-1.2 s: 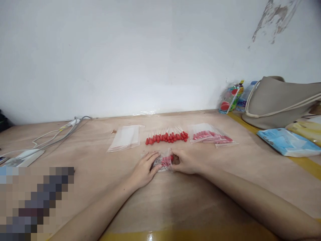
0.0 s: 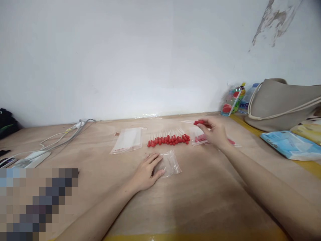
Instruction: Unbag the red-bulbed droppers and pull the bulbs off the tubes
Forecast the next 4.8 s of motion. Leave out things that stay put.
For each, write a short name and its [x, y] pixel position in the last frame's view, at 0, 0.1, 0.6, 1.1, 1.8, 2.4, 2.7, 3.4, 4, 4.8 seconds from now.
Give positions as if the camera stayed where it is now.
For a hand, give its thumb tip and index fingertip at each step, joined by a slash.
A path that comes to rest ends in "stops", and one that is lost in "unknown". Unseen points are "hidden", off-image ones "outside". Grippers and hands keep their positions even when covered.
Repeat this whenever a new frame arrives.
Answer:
clear zip bag: [168, 164] [168, 164] [168, 165] [163, 167] [127, 140] [121, 143] stops
clear zip bag: [199, 136] [199, 136] [199, 136] [199, 136] [202, 134] [180, 139] [168, 167] [170, 165] [173, 166] [174, 166]
bunch of red-bulbed droppers: [197, 123] [189, 127] [180, 137] [181, 137] hidden hidden hidden hidden hidden hidden
bunch of red-bulbed droppers: hidden hidden hidden hidden hidden [182, 141] [168, 171] [169, 167] [169, 169] [170, 170]
left hand: [163, 171]/[163, 157] [163, 171]/[163, 157] [163, 172]/[163, 157] [156, 162]/[155, 156] [119, 142]/[115, 141] [154, 154]/[155, 152] [165, 168]/[166, 160] [160, 164]/[155, 157] [166, 165]/[159, 152] [162, 162]/[160, 152]
right hand: [199, 124]/[198, 121] [191, 130]/[187, 127] [178, 146]/[176, 142] [179, 176]/[170, 167] [205, 134]/[211, 140] [192, 136]/[198, 143] [173, 165]/[184, 170] [173, 171]/[174, 161] [165, 162]/[158, 163] [165, 160]/[164, 163]

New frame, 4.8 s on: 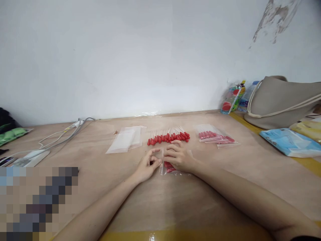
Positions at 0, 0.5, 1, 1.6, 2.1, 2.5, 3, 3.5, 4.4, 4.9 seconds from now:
clear zip bag: [175, 164] [175, 164] [176, 163] [174, 162] [174, 159] [174, 159] [173, 158] [172, 158] [173, 158] [173, 160]
bunch of red-bulbed droppers: [171, 168] [172, 168] [171, 165] [170, 164] [169, 160] [167, 160] [161, 155] [130, 129] [144, 140] [144, 140]
left hand: [162, 160]/[161, 150] [160, 161]/[162, 164] [156, 165]/[163, 167] [164, 164]/[164, 158] [168, 166]/[166, 158] [167, 165]/[166, 157] [161, 159]/[160, 152] [128, 134]/[127, 128] [161, 155]/[163, 154] [166, 162]/[166, 159]
right hand: [165, 158]/[164, 161] [166, 157]/[164, 160] [170, 154]/[169, 155] [182, 167]/[181, 160] [181, 162]/[179, 157] [180, 163]/[179, 158] [181, 162]/[179, 158] [181, 162]/[179, 158] [181, 162]/[178, 153] [181, 164]/[176, 156]

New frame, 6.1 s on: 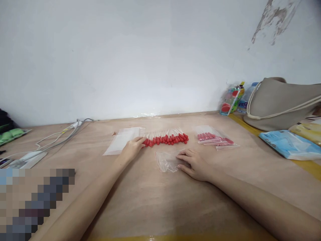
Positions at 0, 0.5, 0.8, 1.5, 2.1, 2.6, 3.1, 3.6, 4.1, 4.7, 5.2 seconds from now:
clear zip bag: [170, 161] [168, 162] [164, 165] [146, 139] [126, 140] [127, 139] [123, 141] stops
clear zip bag: [206, 134] [206, 134] [206, 134] [206, 134] [206, 132] [204, 130] [168, 176] [167, 183] [169, 180] [168, 178] [168, 172]
bunch of red-bulbed droppers: hidden hidden hidden hidden hidden [209, 125] [169, 169] [171, 177] [171, 175] [171, 177] [171, 170]
left hand: [143, 143]/[147, 139] [162, 167]/[156, 154] [157, 166]/[153, 151] [138, 142]/[134, 135] [120, 145]/[114, 144] [120, 141]/[115, 140] [159, 165]/[161, 159] [171, 169]/[178, 163] [176, 167]/[177, 167] [176, 170]/[174, 170] [168, 162]/[173, 160]
right hand: [179, 167]/[176, 159] [178, 170]/[175, 158] [179, 173]/[174, 158] [190, 149]/[188, 142] [204, 139]/[200, 139] [218, 118]/[216, 119] [175, 165]/[173, 165] [174, 170]/[176, 161] [174, 167]/[176, 157] [175, 168]/[174, 159] [178, 164]/[175, 165]

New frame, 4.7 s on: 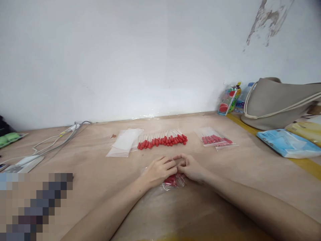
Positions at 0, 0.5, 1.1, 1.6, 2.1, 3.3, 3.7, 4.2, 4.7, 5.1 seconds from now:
clear zip bag: [168, 180] [168, 174] [167, 171] [166, 171] [167, 171] [166, 171] [165, 171] [164, 173] [166, 173] [167, 173]
bunch of red-bulbed droppers: [171, 179] [170, 171] [169, 168] [168, 168] [172, 165] [189, 138] stops
bunch of red-bulbed droppers: hidden hidden hidden hidden [170, 173] [168, 173] [167, 172] [167, 172] [171, 169] [178, 166]
left hand: [175, 171]/[174, 171] [168, 164]/[173, 161] [165, 179]/[166, 162] [163, 176]/[167, 164] [164, 177]/[167, 165] [164, 177]/[166, 165] [163, 178]/[165, 164] [162, 174]/[164, 164] [163, 183]/[167, 164] [163, 183]/[167, 162]
right hand: [174, 170]/[174, 160] [178, 166]/[175, 166] [175, 179]/[172, 167] [172, 170]/[169, 170] [175, 169]/[172, 165] [191, 143]/[186, 138] [192, 143]/[191, 139] [172, 178]/[169, 174] [175, 173]/[177, 171] [181, 173]/[179, 167]

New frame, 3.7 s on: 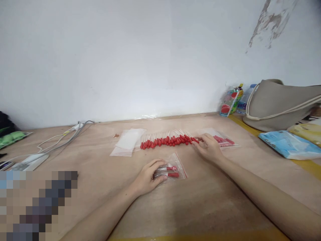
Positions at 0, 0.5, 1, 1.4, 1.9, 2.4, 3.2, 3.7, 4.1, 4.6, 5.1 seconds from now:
clear zip bag: [170, 169] [168, 172] [170, 172] [171, 172] [169, 173] [168, 172] [158, 179] [128, 141] [129, 141] [117, 152] [117, 152]
clear zip bag: [213, 135] [213, 135] [213, 135] [213, 135] [213, 135] [213, 135] [211, 136] [211, 136] [195, 131] [164, 174] [166, 174]
bunch of red-bulbed droppers: [170, 172] [170, 171] [173, 169] [181, 166] [196, 145] [194, 137] [193, 139] [193, 139] hidden hidden hidden
bunch of red-bulbed droppers: hidden hidden hidden hidden hidden hidden hidden hidden [198, 136] [167, 168] [167, 168]
left hand: [166, 177]/[168, 164] [165, 173]/[167, 163] [166, 182]/[170, 163] [166, 182]/[170, 162] [165, 185]/[167, 163] [161, 166]/[166, 159] [156, 172]/[159, 168] [118, 145]/[119, 142] [130, 142]/[132, 137] [146, 149]/[148, 144] [167, 172]/[170, 159]
right hand: [195, 143]/[194, 140] [176, 177]/[173, 173] [178, 172]/[180, 170] [184, 172]/[182, 167] [200, 140]/[197, 139] [197, 138]/[192, 136] [211, 136]/[217, 134] [211, 137]/[217, 141] [200, 129]/[201, 130] [176, 167]/[175, 154] [173, 172]/[176, 157]

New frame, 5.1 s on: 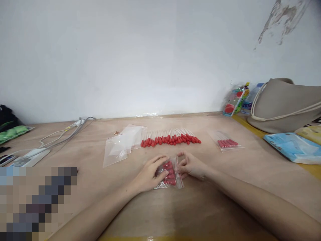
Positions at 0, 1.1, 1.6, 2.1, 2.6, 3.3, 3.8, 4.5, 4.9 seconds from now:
clear zip bag: [166, 175] [164, 176] [165, 175] [165, 175] [165, 176] [167, 174] [169, 170] [169, 166] [169, 165]
bunch of red-bulbed droppers: [168, 167] [167, 171] [167, 171] [167, 171] [167, 172] [168, 170] [168, 165] [172, 162] [182, 154]
left hand: [167, 171]/[171, 159] [172, 162]/[177, 163] [172, 163]/[176, 163] [172, 162]/[173, 163] [172, 164]/[177, 164] [171, 163]/[172, 165] [168, 182]/[168, 159] [166, 174]/[168, 158] [164, 174]/[166, 160]
right hand: [173, 171]/[177, 156] [175, 168]/[177, 156] [173, 168]/[177, 157] [175, 168]/[177, 156] [173, 168]/[178, 156] [176, 165]/[180, 157] [175, 167]/[173, 166] [172, 167]/[172, 163] [185, 154]/[184, 149]

